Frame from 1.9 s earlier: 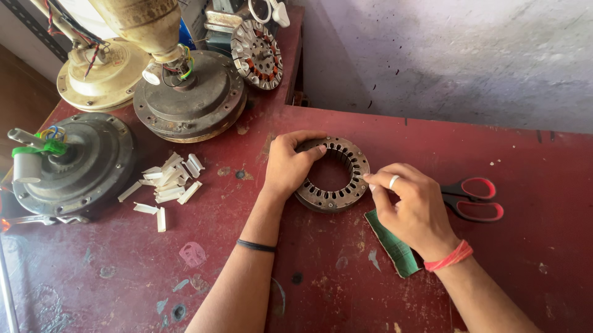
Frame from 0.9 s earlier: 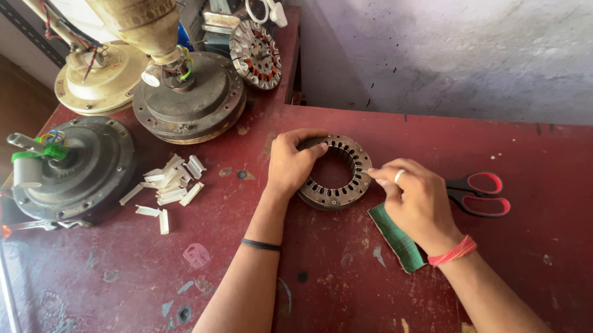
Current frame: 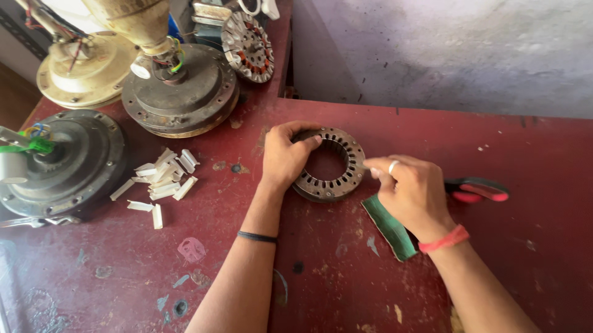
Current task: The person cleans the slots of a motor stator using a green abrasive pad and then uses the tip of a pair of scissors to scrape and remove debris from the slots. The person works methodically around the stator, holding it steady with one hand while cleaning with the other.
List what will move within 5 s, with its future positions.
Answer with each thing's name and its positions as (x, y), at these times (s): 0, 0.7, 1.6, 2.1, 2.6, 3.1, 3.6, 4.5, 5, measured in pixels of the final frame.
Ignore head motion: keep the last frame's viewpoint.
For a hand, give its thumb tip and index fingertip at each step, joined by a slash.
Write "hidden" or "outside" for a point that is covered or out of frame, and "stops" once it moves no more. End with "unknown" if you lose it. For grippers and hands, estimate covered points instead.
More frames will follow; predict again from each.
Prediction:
right hand: (382, 167)/(365, 160) (385, 166)/(367, 160) (387, 164)/(369, 159) (381, 165)/(364, 161) (382, 167)/(363, 163) (386, 169)/(369, 163) (371, 168)/(372, 170) (375, 164)/(369, 160) (373, 162)/(369, 160)

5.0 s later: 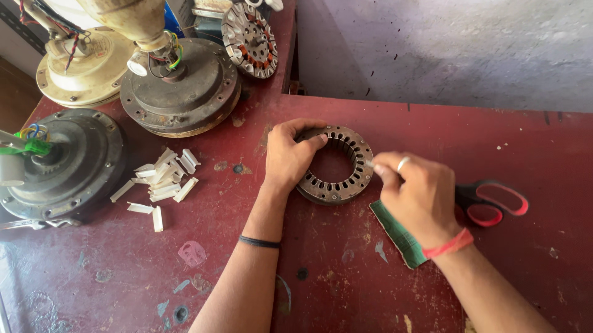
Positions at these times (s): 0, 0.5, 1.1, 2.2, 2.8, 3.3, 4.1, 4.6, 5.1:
red and black scissors: (461, 194) (457, 202) (458, 195) (460, 195) (462, 190) (461, 194) (460, 195) (463, 185) (463, 172)
right hand: (379, 165)/(375, 163) (378, 166)/(376, 168) (381, 164)/(378, 168) (391, 171)/(373, 167) stops

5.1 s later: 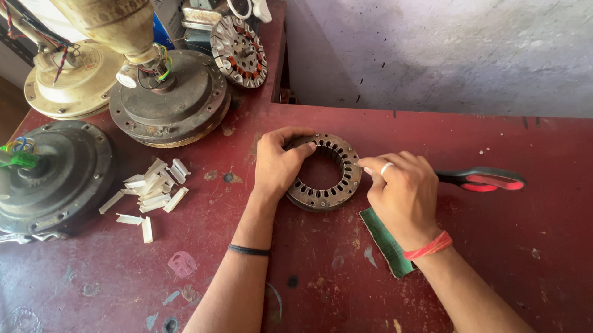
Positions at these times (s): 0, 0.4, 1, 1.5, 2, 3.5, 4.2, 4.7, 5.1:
red and black scissors: (446, 177) (442, 186) (439, 192) (444, 185) (444, 183) (439, 183) (440, 198) (440, 182) (439, 198)

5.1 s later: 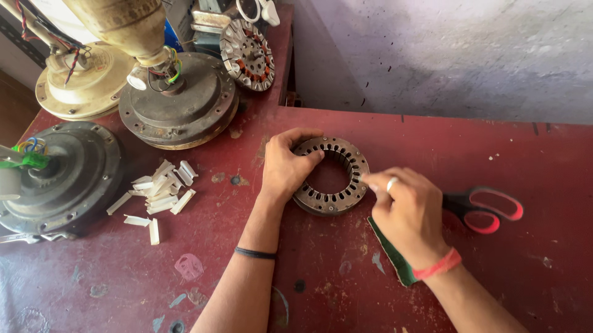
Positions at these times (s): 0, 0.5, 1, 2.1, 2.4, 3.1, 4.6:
red and black scissors: (450, 202) (450, 181) (452, 191) (452, 205) (451, 203) (471, 197) (449, 213)
right hand: (384, 178)/(367, 173) (384, 180)/(369, 173) (386, 180)/(367, 174) (385, 181)/(367, 176) (384, 180)/(364, 175) (403, 171)/(390, 164) (373, 181)/(374, 175)

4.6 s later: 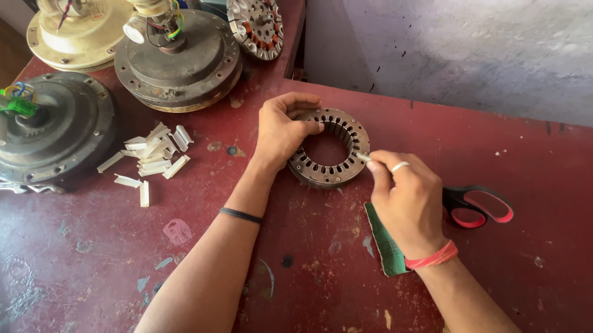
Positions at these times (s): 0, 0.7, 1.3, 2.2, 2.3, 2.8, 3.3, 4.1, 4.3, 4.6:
red and black scissors: (448, 198) (450, 202) (459, 214) (459, 222) (463, 212) (453, 218) (450, 223) (452, 207) (454, 207) (454, 196)
right hand: (374, 162)/(376, 156) (382, 173)/(365, 163) (372, 177)/(363, 168) (369, 174)/(362, 160) (375, 174)/(364, 160) (369, 173)/(360, 162) (371, 173)/(359, 158) (377, 166)/(365, 155) (378, 169)/(366, 161) (379, 162)/(366, 154)

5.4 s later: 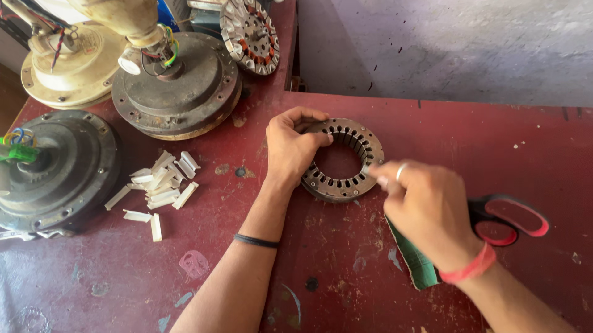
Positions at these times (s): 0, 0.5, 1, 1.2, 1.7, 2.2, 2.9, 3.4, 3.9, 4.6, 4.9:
red and black scissors: (474, 210) (469, 230) (479, 217) (475, 217) (465, 253) (478, 249) (472, 228) (473, 220) (484, 195) (510, 195) (507, 188)
right hand: (393, 181)/(372, 172) (391, 185)/(373, 175) (394, 181)/(378, 174) (389, 185)/(372, 174) (380, 198)/(369, 187) (386, 194)/(373, 182) (393, 186)/(373, 178) (396, 180)/(376, 171) (406, 161)/(391, 153) (432, 151)/(422, 142) (427, 149)/(416, 138)

